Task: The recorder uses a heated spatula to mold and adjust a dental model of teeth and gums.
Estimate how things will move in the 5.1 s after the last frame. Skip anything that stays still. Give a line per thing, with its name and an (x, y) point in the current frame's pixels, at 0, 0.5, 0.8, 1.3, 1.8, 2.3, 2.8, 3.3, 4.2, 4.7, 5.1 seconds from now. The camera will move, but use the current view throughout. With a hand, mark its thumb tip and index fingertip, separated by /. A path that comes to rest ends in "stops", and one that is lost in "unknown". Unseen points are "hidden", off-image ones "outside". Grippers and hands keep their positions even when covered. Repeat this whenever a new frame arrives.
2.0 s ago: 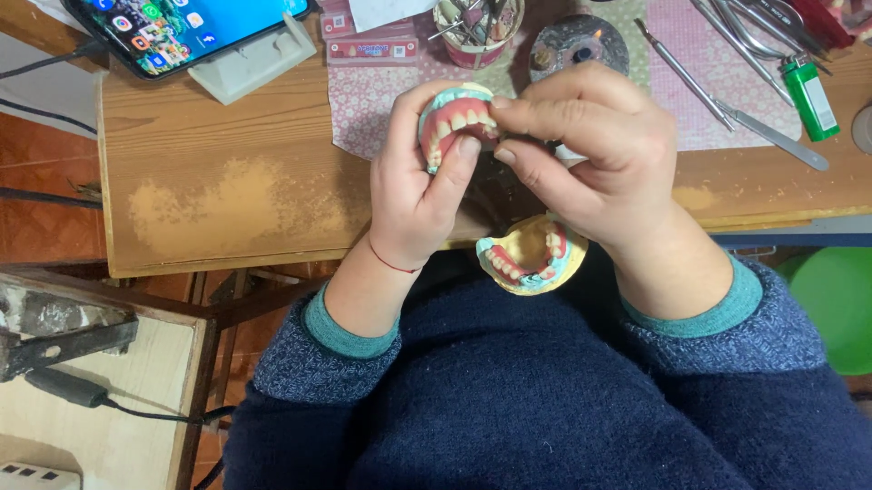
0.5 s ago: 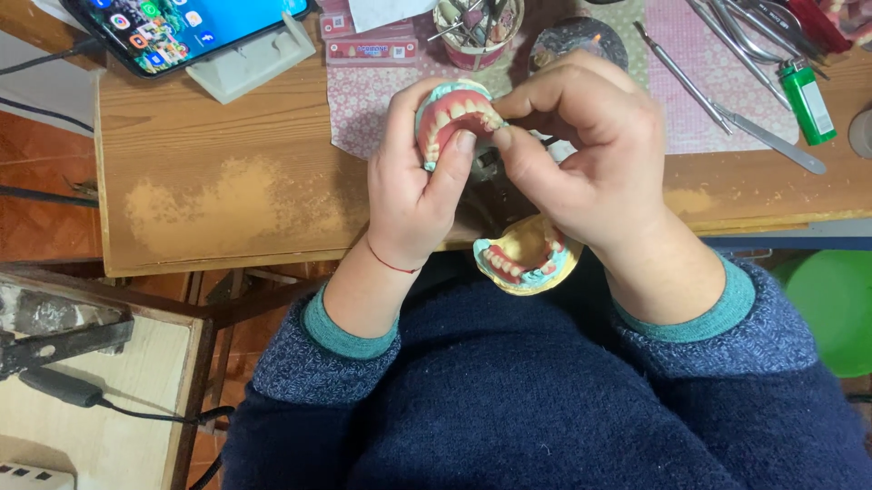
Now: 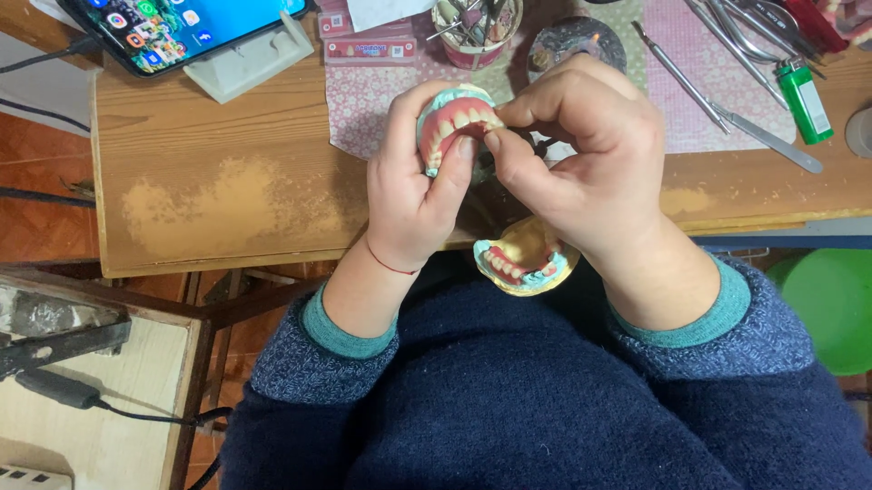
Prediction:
dental model on metal articulator: (488, 188) (488, 183) (482, 175) (501, 188) (523, 208) (526, 205) (521, 199) (521, 199) (523, 197) (385, 163) (165, 232)
left hand: (467, 138)/(445, 94) (462, 128)/(442, 87) (454, 119)/(429, 64) (466, 204)/(459, 79) (469, 330)/(499, 128) (543, 254)/(518, 141) (544, 245)/(512, 139) (546, 242)/(513, 140) (547, 246)/(512, 140) (450, 228)/(299, 112) (268, 272)/(60, 226)
right hand: (494, 131)/(513, 127) (508, 133)/(519, 112) (577, 181)/(569, 107) (529, 230)/(574, 118) (549, 251)/(583, 139) (544, 243)/(590, 152) (540, 233)/(560, 187) (536, 228)/(556, 188) (544, 234)/(562, 195) (544, 231)/(585, 172) (411, 305)/(376, 223)

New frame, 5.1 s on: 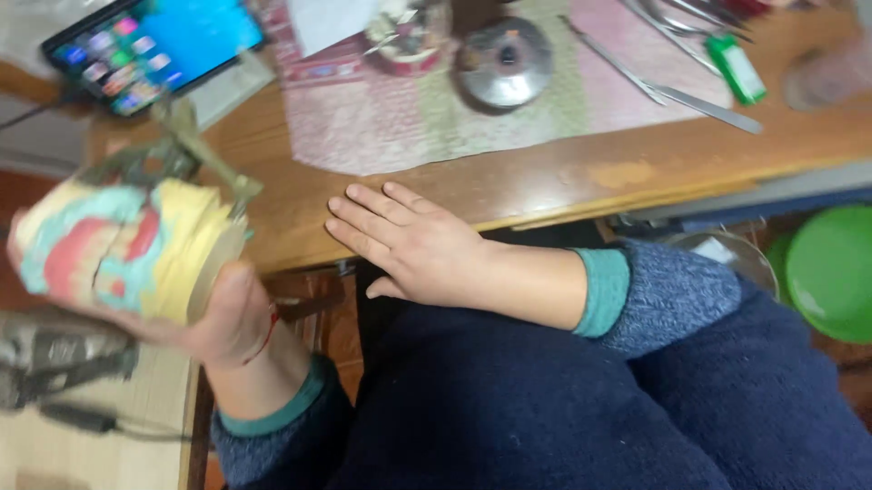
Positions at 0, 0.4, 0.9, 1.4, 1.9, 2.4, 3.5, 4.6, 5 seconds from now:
dental model on metal articulator: (134, 242) (271, 201) (358, 178) (394, 140) (424, 129) (426, 121) (430, 122) (432, 130) (433, 131)
thin metal wax spatula: (613, 61) (613, 61) (613, 61) (610, 51) (607, 38) (606, 39) (613, 34) (564, 95) (568, 95)
left hand: (228, 270)/(43, 245) (338, 253)/(172, 164) (350, 239)/(312, 148) (320, 161)/(392, 108) (344, 122)/(394, 75) (376, 137)/(396, 71) (375, 135)/(399, 72) stops
right hand: (380, 297)/(334, 222) (702, 230)/(773, 180) (667, 108)/(668, 104) (640, 84)/(624, 59) (587, 34)/(570, 34) (635, 14)/(589, 33) (651, 5)/(617, 24) (603, 65)/(574, 87) (611, 63)/(580, 95)

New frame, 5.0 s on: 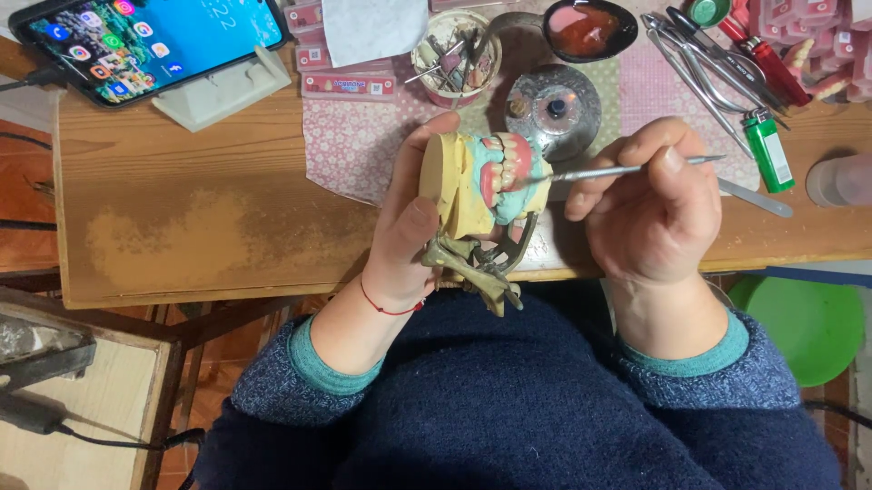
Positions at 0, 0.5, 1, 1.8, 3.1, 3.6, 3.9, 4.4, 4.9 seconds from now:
thin metal wax spatula: (619, 170) (631, 161) (655, 108) (659, 114) (638, 203) (638, 191) (706, 120) (706, 75) (623, 165)
left hand: (423, 206)/(456, 119) (422, 210)/(456, 121) (440, 216)/(454, 119) (442, 216)/(454, 122) (438, 217)/(454, 119) (441, 215)/(456, 120) (439, 213)/(457, 121) (433, 212)/(455, 122) (427, 207)/(454, 118)
right hand: (677, 156)/(635, 177) (688, 146)/(645, 170) (696, 92)/(661, 107) (697, 102)/(652, 110) (664, 204)/(626, 200) (671, 194)/(627, 193) (742, 129)/(686, 130) (743, 70)/(688, 84) (674, 153)/(625, 171)

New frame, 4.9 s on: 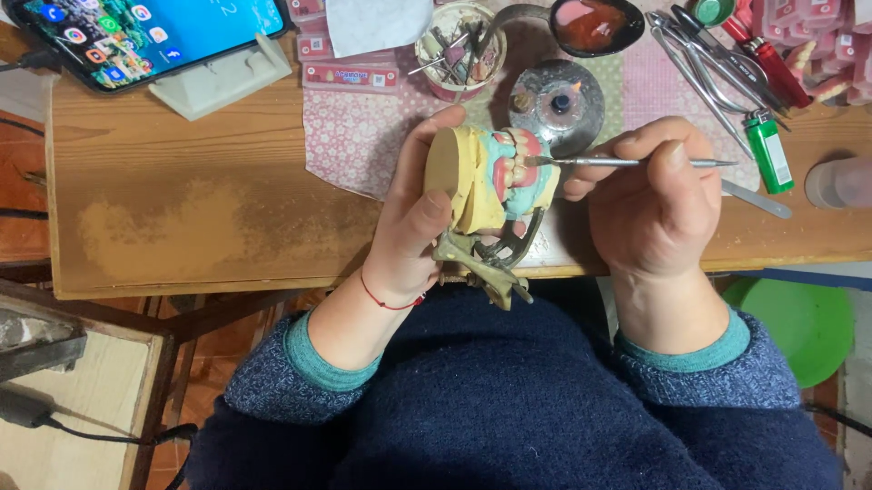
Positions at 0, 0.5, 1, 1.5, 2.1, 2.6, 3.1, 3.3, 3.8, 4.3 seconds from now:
dental model on metal articulator: (490, 196) (490, 196) (490, 196) (491, 196) (490, 197) (490, 199) (492, 199) (491, 203) (485, 191) (422, 202)
thin metal wax spatula: (629, 162) (637, 201) (631, 175) (638, 165) (638, 162) (636, 169) (714, 103) (732, 81) (755, 93) (675, 161)
left hand: (435, 199)/(460, 111) (438, 199)/(460, 114) (440, 201)/(462, 113) (438, 197)/(463, 114) (432, 206)/(461, 110) (427, 207)/(461, 112) (439, 208)/(465, 113) (435, 209)/(466, 114) (425, 216)/(455, 107) (413, 299)/(360, 113)
right hand: (682, 151)/(632, 168) (666, 195)/(628, 194) (672, 177)/(627, 182) (676, 153)/(627, 161) (679, 151)/(630, 165) (678, 158)/(625, 163) (750, 103)/(699, 103) (755, 69)/(718, 77) (760, 89)/(734, 87) (677, 187)/(651, 175)

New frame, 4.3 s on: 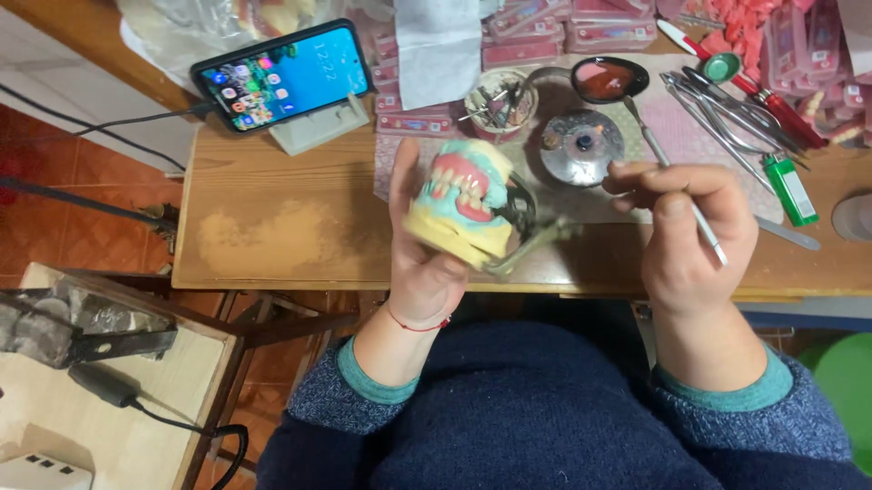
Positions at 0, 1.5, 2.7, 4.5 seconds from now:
dental model on metal articulator: (466, 204) (485, 255) (425, 218) (330, 248)
thin metal wax spatula: (676, 180) (755, 125) (641, 160) (642, 169)
left hand: (456, 270)/(423, 143) (504, 325)/(453, 192) (441, 223)/(393, 170) (344, 345)/(283, 284)
right hand: (677, 199)/(658, 193) (783, 124)/(739, 133) (659, 194)/(655, 184) (581, 229)/(578, 228)

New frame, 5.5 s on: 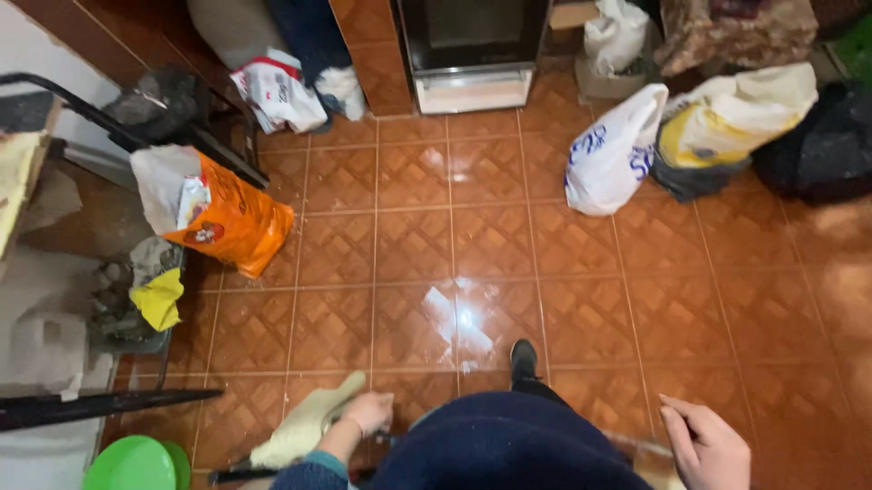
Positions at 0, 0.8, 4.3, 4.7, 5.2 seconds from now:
left hand: (392, 418)/(386, 426) (440, 270)/(436, 269) outside (461, 120)/(459, 125) (585, 236)/(579, 248)
right hand: (667, 409)/(669, 399) (643, 55)/(644, 48) outside outside (393, 42)/(387, 43)

